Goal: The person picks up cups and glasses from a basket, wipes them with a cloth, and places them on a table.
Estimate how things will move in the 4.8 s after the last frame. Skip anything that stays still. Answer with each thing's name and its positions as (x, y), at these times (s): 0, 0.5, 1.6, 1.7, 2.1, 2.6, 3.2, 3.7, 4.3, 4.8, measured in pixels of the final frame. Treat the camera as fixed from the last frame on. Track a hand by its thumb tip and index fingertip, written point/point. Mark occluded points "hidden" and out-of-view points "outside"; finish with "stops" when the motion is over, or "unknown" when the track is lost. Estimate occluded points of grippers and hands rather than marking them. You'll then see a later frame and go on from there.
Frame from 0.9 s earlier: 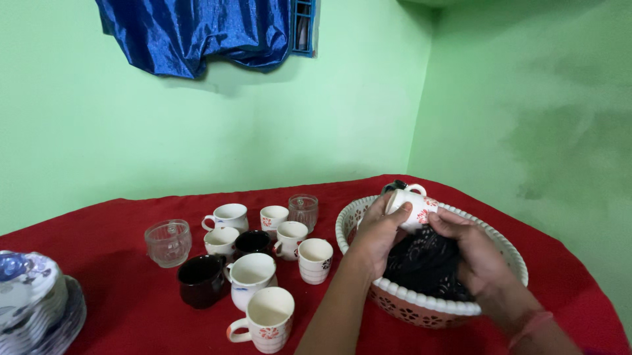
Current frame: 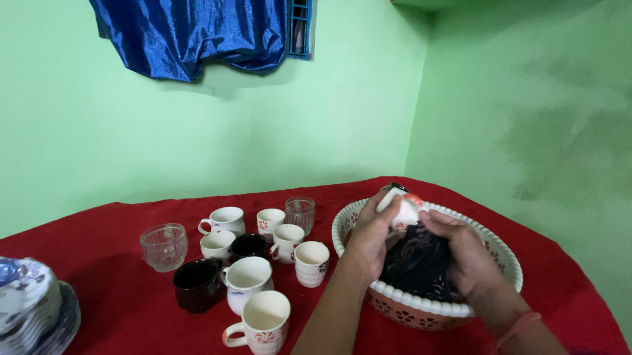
white cup with red flower print: (402, 209) (399, 211) (414, 214) (412, 209) (408, 209) (417, 207) (411, 211) (399, 203) (406, 213) (405, 210)
left hand: (400, 193)/(397, 188) (415, 207)/(398, 188) (404, 202)/(405, 189) (390, 188)/(405, 192) (415, 198)/(400, 197) (401, 209)/(392, 189) (422, 218)/(404, 186) (390, 184)/(408, 205) (403, 194)/(408, 205) (416, 202)/(399, 200)
right hand: (423, 216)/(410, 213) (414, 232)/(403, 215) (437, 220)/(423, 220) (430, 220)/(421, 213) (418, 224)/(408, 216) (432, 216)/(424, 205) (439, 222)/(422, 224) (405, 229)/(402, 213) (425, 232)/(412, 215) (416, 247)/(402, 221)

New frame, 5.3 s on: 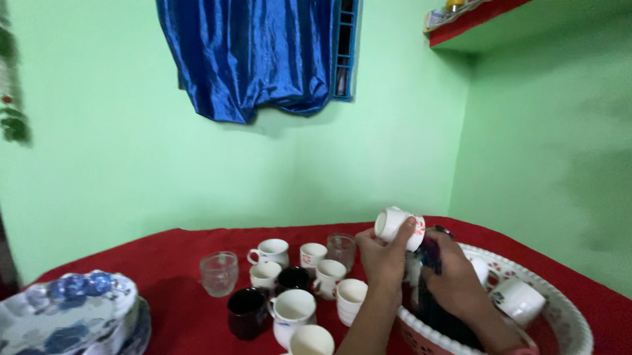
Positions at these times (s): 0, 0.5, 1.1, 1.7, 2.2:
white cup with red flower print: (400, 228) (333, 223) (273, 254) outside outside
black patterned cloth: (434, 291) (458, 298) (472, 286) (480, 297) (479, 294)
left hand: (411, 218)/(382, 224) (334, 242)/(348, 212) (300, 261)/(282, 246) outside/(245, 347) outside/(257, 286)
right hand: (427, 269)/(426, 237) (397, 288)/(393, 263) (407, 288)/(400, 271) (414, 298)/(406, 284) (413, 298)/(406, 289)

